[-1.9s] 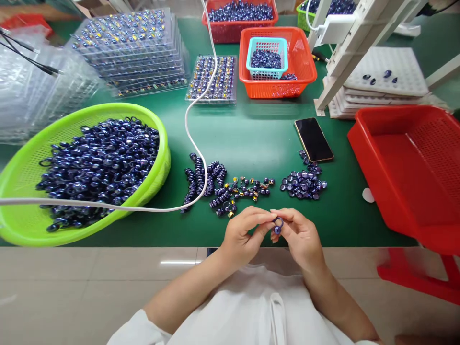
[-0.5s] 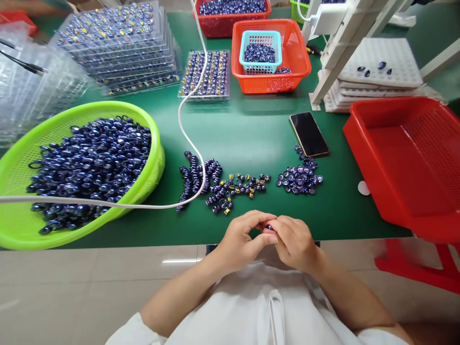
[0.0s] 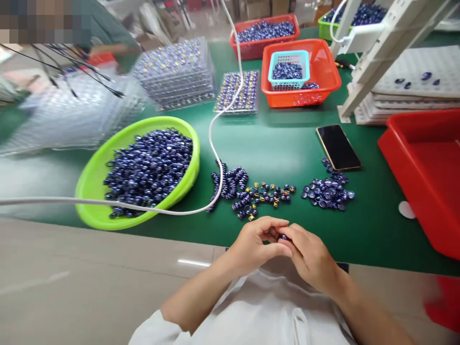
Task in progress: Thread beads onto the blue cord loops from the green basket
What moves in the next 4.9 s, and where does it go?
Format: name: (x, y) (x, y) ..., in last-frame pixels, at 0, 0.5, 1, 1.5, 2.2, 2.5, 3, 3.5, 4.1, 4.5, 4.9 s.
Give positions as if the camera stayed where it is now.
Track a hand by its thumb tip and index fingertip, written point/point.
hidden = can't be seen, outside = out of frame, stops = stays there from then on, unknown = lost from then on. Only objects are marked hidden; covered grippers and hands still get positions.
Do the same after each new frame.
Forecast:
blue loop with gold-cored bead: hidden hidden hidden (284, 212) (299, 224) (300, 233) (296, 236) (293, 234) (291, 237) stops
left hand: (293, 252)/(290, 225) (155, 173)/(136, 160) (266, 222)/(274, 211) (277, 224)/(284, 207) (289, 229)/(294, 216) (293, 234)/(296, 230) (291, 231)/(289, 234) (288, 235)/(289, 238) (259, 229)/(261, 223) (240, 218)/(240, 221) (236, 215)/(234, 222)
right hand: (286, 243)/(276, 232) (286, 220)/(277, 212) (284, 213)/(275, 204) (296, 215)/(290, 207) (300, 226)/(297, 219) (297, 233)/(295, 227) (289, 239)/(288, 232) (298, 236)/(293, 235) (297, 239)/(296, 241) stops

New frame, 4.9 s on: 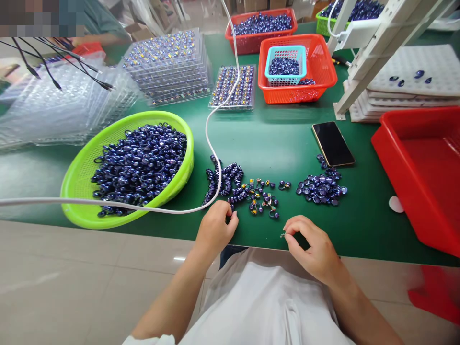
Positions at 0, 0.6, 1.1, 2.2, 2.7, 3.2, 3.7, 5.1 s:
blue loop with gold-cored bead: (284, 235) (286, 235) (282, 235) (291, 226) (290, 227) (289, 225) (286, 225) (290, 222)
blue bead cap: hidden hidden (266, 219) (289, 226) hidden hidden hidden hidden
left hand: (232, 213)/(230, 219) (235, 210)/(230, 217) (268, 220)/(266, 219) (290, 231)/(295, 222) (289, 232)/(298, 222) (291, 232)/(292, 226) (288, 221)/(287, 219) (292, 222)/(290, 219)
right hand: (291, 235)/(290, 240) (293, 235)/(293, 240) (288, 236)/(288, 239) (298, 225)/(299, 232) (295, 226)/(296, 231) (292, 226)/(297, 231) (293, 222)/(292, 222) (295, 229)/(292, 226)

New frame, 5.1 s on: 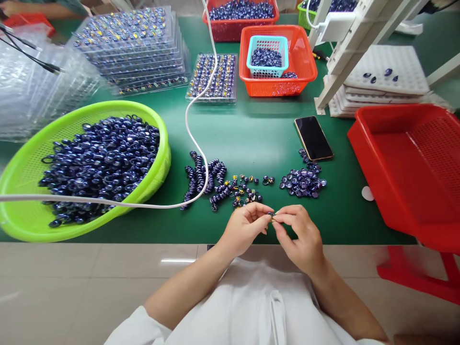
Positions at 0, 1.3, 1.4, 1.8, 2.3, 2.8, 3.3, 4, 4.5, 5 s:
blue loop with gold-cored bead: (272, 217) (274, 225) (274, 225) (274, 228) (269, 230) (273, 228) (273, 227) (274, 226) (274, 226) (276, 223)
left hand: (274, 217)/(273, 214) (271, 221)/(277, 216) (271, 222)/(277, 217) (277, 227)/(278, 221) (273, 219)/(275, 219) (274, 222)/(277, 219) (271, 224)/(277, 220) (270, 224)/(273, 220) (270, 226)/(276, 224) (271, 221)/(274, 219)
right hand: (278, 224)/(274, 221) (276, 220)/(279, 223) (276, 220)/(280, 221) (275, 223)/(279, 224) (282, 236)/(269, 237) (282, 228)/(277, 226) (281, 227)/(276, 225) (278, 224)/(275, 225) (277, 223)/(275, 225) (318, 197)/(315, 194)

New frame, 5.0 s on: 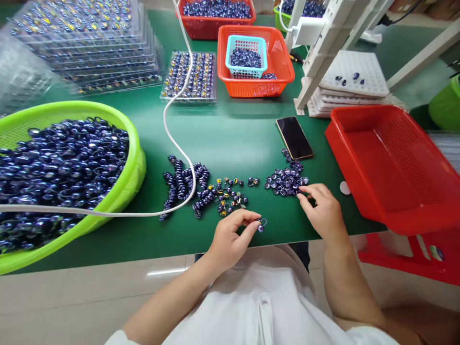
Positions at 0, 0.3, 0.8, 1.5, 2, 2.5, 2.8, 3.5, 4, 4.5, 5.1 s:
blue loop with gold-cored bead: (262, 225) (260, 223) (261, 224) (254, 221) (259, 222) (259, 226) (259, 228) (259, 231) (260, 223) (259, 231) (255, 234)
blue bead cap: (300, 195) (296, 202) (266, 217) (257, 219) (259, 218) (258, 222) (257, 223) hidden hidden hidden hidden
left hand: (256, 223)/(259, 221) (255, 221)/(257, 219) (260, 220)/(260, 216) (254, 218)/(254, 212) (253, 223)/(260, 217) (254, 228)/(258, 222) (253, 229)/(258, 224) (252, 229)/(259, 227) (259, 229)/(261, 220) (256, 225)/(257, 224) (264, 245)/(267, 228)
right hand: (301, 195)/(299, 192) (295, 204)/(294, 200) (273, 220)/(272, 217) (262, 223)/(261, 220) (263, 220)/(261, 218) (260, 226)/(255, 219) (261, 228)/(255, 220) (259, 227)/(256, 222) (265, 223)/(259, 219) (261, 229)/(256, 221) (259, 239)/(252, 237)

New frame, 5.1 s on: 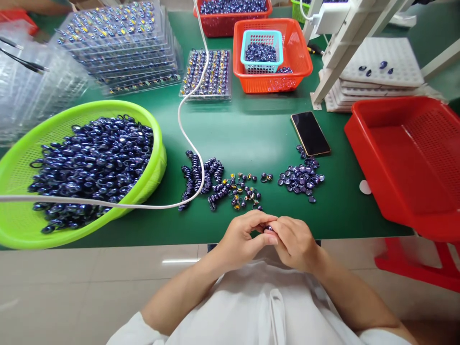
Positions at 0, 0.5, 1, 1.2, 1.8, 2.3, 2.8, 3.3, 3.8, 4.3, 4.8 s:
blue loop with gold-cored bead: (269, 228) (258, 226) hidden hidden hidden hidden hidden hidden hidden hidden hidden
blue loop with gold-cored bead: (264, 177) (264, 177) (264, 177) (268, 183) (281, 200) (280, 207) (275, 211) (275, 216) (271, 222) (272, 222) (270, 218)
left hand: (278, 239)/(281, 223) (269, 240)/(267, 215) (119, 182)/(91, 167) (150, 182)/(134, 165) (261, 219)/(267, 210) (277, 216)/(273, 202) (268, 218)/(272, 211) (271, 223)/(270, 218) (270, 224)/(271, 222) (270, 223)/(270, 224) (270, 219)/(268, 222)
right hand: (273, 233)/(266, 231) (262, 233)/(251, 224) (278, 192)/(268, 181) (274, 185)/(260, 174) (285, 203)/(282, 199) (281, 210)/(282, 205) (276, 215)/(277, 214) (273, 226)/(275, 208) (275, 226)/(272, 223) (277, 228)/(276, 229) (275, 224)/(274, 218)

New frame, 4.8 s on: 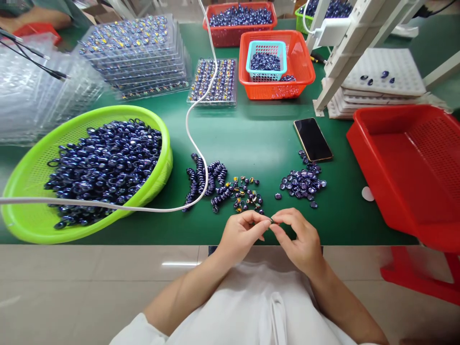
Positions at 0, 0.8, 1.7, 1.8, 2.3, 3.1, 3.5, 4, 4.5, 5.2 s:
blue loop with gold-cored bead: (272, 221) (265, 225) (271, 227) (271, 226) (269, 228) (268, 229) (268, 229) (267, 230) (267, 230) (272, 232)
blue bead cap: hidden hidden hidden hidden (218, 204) (221, 211) (222, 210) (223, 210) (225, 209) (265, 219)
left hand: (272, 222)/(270, 226) (220, 211)/(216, 207) (223, 209)/(225, 205) (222, 210)/(223, 205) (218, 209)/(217, 205) (218, 216)/(219, 217) (220, 215)/(222, 217) (222, 212)/(225, 215) (225, 222)/(221, 227) (271, 225)/(260, 217)
right hand: (276, 228)/(275, 222) (273, 226)/(271, 228) (277, 227)/(276, 231) (277, 227)/(276, 231) (276, 227)/(275, 231) (274, 229)/(274, 233) (274, 230)/(273, 233) (273, 230)/(272, 233) (274, 229)/(272, 232) (275, 234)/(275, 234)

